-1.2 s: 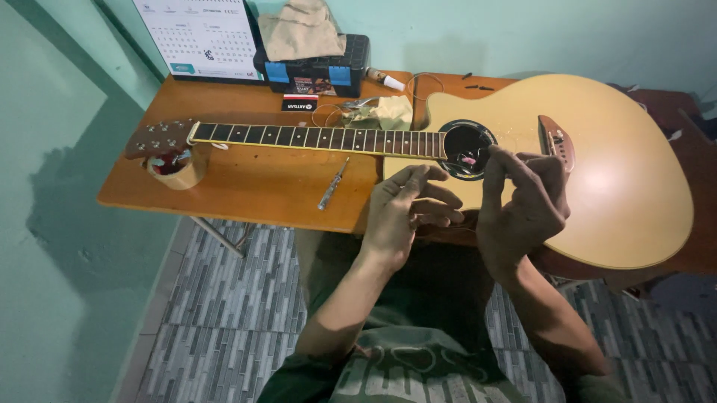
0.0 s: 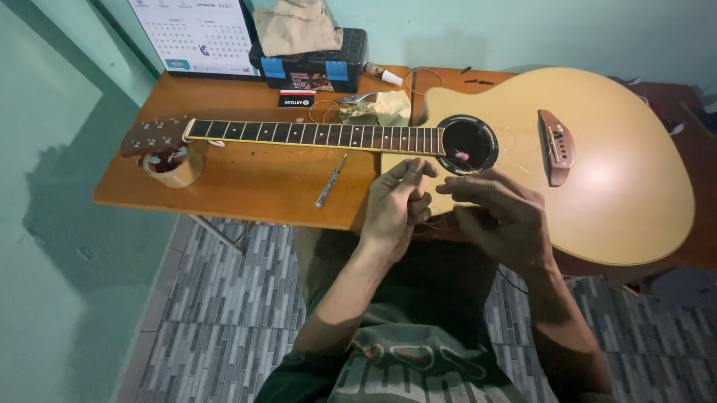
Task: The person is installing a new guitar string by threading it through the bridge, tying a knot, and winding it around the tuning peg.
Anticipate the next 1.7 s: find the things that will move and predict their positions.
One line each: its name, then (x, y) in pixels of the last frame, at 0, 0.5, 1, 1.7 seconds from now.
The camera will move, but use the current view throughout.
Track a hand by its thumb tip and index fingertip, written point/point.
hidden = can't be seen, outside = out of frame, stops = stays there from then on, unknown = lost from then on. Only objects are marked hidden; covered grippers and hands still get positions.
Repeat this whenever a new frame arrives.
thin guitar string with pink tag: (450, 165) (429, 148) (431, 150) (440, 159)
left hand: (418, 161)/(436, 173) (403, 156)/(416, 170) (401, 158)/(416, 181) (423, 165)/(439, 183)
right hand: (454, 206)/(450, 175) (562, 163)/(555, 159) (478, 181)/(484, 141) (469, 169)/(457, 164)

